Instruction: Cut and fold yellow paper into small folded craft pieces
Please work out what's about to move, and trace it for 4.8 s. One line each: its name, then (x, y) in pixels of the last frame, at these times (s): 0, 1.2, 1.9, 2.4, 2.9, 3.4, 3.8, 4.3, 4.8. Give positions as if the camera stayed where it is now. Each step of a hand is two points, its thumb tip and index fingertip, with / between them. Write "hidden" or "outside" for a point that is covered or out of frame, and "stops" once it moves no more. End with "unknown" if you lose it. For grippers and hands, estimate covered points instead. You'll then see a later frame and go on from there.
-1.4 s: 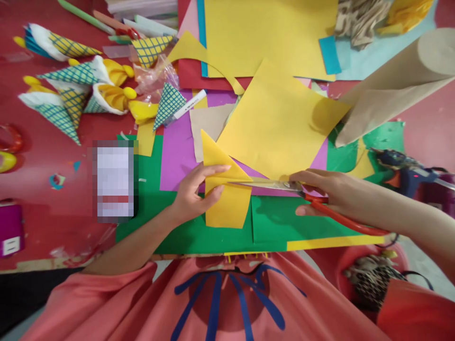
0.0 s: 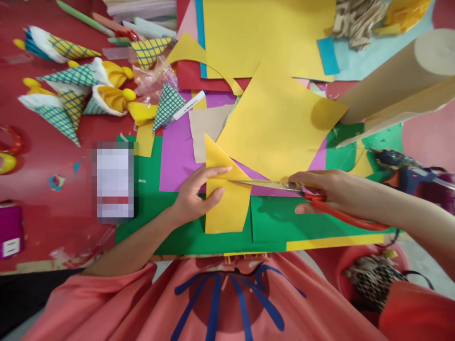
scissors with red and yellow handles: (302, 191) (296, 191) (295, 191) (289, 192) (289, 193) (285, 193) (290, 174) (299, 113) (299, 113)
small folded yellow paper: (221, 163) (224, 164) (225, 164) (227, 165) (228, 166) (229, 166) (203, 143) (195, 137) (236, 156)
yellow rectangular paper offcut: (227, 210) (228, 211) (229, 212) (229, 215) (230, 216) (230, 217) (219, 194) (221, 185) (221, 185)
left hand: (223, 189)/(227, 169) (225, 191)/(229, 169) (226, 190)/(231, 169) (227, 190)/(233, 170) (228, 191)/(234, 171) (229, 192)/(237, 172) (215, 172)/(209, 145) (208, 163)/(201, 137) (233, 178)/(238, 157)
right hand: (293, 208)/(284, 188) (288, 210)/(278, 189) (286, 211)/(277, 188) (280, 210)/(271, 188) (281, 211)/(271, 187) (277, 212)/(268, 190) (281, 185)/(281, 169) (298, 130)/(301, 107) (251, 156)/(248, 143)

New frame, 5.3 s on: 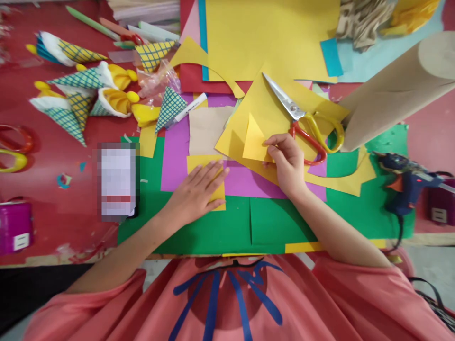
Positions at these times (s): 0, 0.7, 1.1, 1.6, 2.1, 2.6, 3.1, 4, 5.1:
small folded yellow paper: (255, 142) (237, 166) (236, 163) (234, 162) (228, 160) (230, 161) (238, 169) (235, 160) (232, 155)
yellow rectangular paper offcut: (206, 181) (186, 171) stops
left hand: (222, 198)/(228, 169) (222, 161)/(222, 143) (221, 158)/(215, 151) (212, 156)/(207, 151) (205, 150)/(201, 150) (209, 151)/(204, 150) (219, 164)/(220, 156) (220, 161)/(217, 157) (219, 161)/(220, 148)
right hand: (270, 147)/(267, 145) (252, 162)/(248, 162) (253, 160)/(251, 156) (262, 156)/(261, 150) (262, 151)/(258, 150) (250, 165)/(249, 147) (251, 159)/(250, 160) (273, 149)/(271, 159) (256, 162)/(253, 154)

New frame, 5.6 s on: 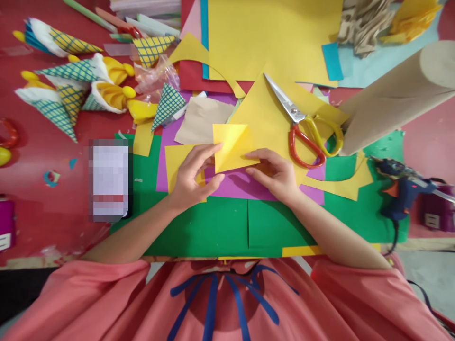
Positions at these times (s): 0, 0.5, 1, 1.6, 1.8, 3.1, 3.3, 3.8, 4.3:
small folded yellow paper: (233, 148) (234, 156) (232, 161) (233, 158) (234, 154) (225, 176) stops
left hand: (222, 176)/(222, 146) (217, 169)/(223, 157) (217, 171)/(222, 164) (222, 171)/(221, 166) (222, 169)/(220, 168) (231, 178)/(219, 139) stops
right hand: (246, 171)/(244, 159) (253, 170)/(252, 166) (252, 170)/(247, 163) (251, 167)/(253, 167) (250, 166)/(255, 166) (236, 180)/(237, 171) (235, 179)/(237, 179) (234, 183)/(236, 181) (238, 176)/(238, 181)

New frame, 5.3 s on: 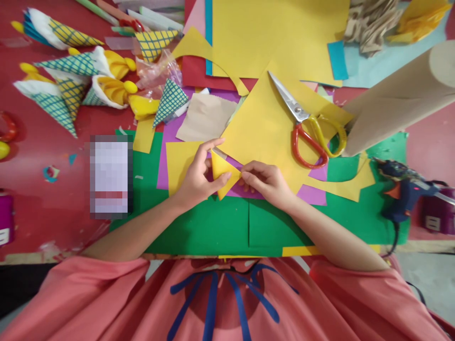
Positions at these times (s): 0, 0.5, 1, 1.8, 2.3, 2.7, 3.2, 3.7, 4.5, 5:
small folded yellow paper: (225, 174) (225, 175) (232, 170) (231, 171) (230, 174) (229, 175) (229, 175) (229, 175) (231, 170) (234, 166)
left hand: (234, 177)/(224, 140) (235, 178)/(225, 141) (232, 175)/(221, 137) (226, 168)/(218, 142) (223, 165)/(216, 142) (223, 163)/(214, 141) (218, 157)/(208, 140) (218, 155)/(207, 139) (211, 154)/(212, 142) (227, 166)/(208, 180)
right hand: (240, 174)/(239, 179) (239, 174)/(239, 180) (246, 167)/(248, 175) (245, 169)/(248, 176) (243, 172)/(245, 178) (242, 173)/(244, 179) (243, 174)/(244, 180) (242, 174)/(244, 179) (246, 169)/(248, 175) (248, 167)/(251, 174)

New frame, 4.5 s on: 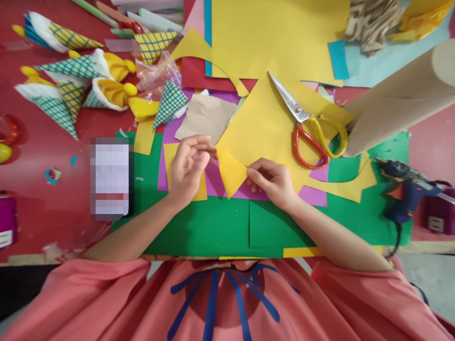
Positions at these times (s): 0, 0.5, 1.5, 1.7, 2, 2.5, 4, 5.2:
small folded yellow paper: (231, 171) (234, 168) (236, 165) (237, 162) (236, 161) (241, 157) (248, 184) (242, 163)
left hand: (210, 156)/(212, 143) (227, 167)/(208, 181) (230, 172)/(211, 183) (231, 174)/(213, 184) (230, 170)/(212, 184) (230, 172)/(216, 185) (232, 185)/(221, 195) (209, 155)/(208, 169)
right hand: (246, 170)/(248, 177) (248, 168)/(251, 175) (252, 164)/(256, 175) (253, 164)/(256, 173) (253, 165)/(256, 174) (258, 159)/(260, 170) (239, 184)/(238, 184) (256, 170)/(256, 145)

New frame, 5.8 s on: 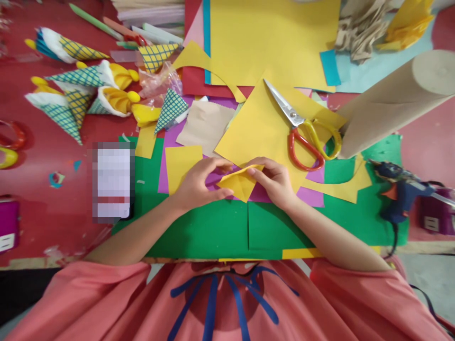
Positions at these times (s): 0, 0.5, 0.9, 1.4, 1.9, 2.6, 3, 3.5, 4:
small folded yellow paper: (240, 182) (233, 168) (227, 163) (228, 166) (230, 167) (235, 169) (235, 174) stops
left hand: (233, 187)/(230, 168) (223, 170)/(219, 152) (219, 162)/(212, 142) (218, 165)/(213, 143) (221, 172)/(218, 151) (226, 177)/(224, 157) (225, 176)/(227, 163) (224, 171)/(225, 163) (224, 170)/(225, 161)
right hand: (246, 169)/(244, 170) (243, 174)/(251, 148) (247, 173)/(247, 154) (249, 182)/(231, 177) (241, 180)/(243, 179) (245, 176)/(256, 154) (242, 174)/(243, 168) (244, 172)/(241, 167) (244, 171)/(240, 166)

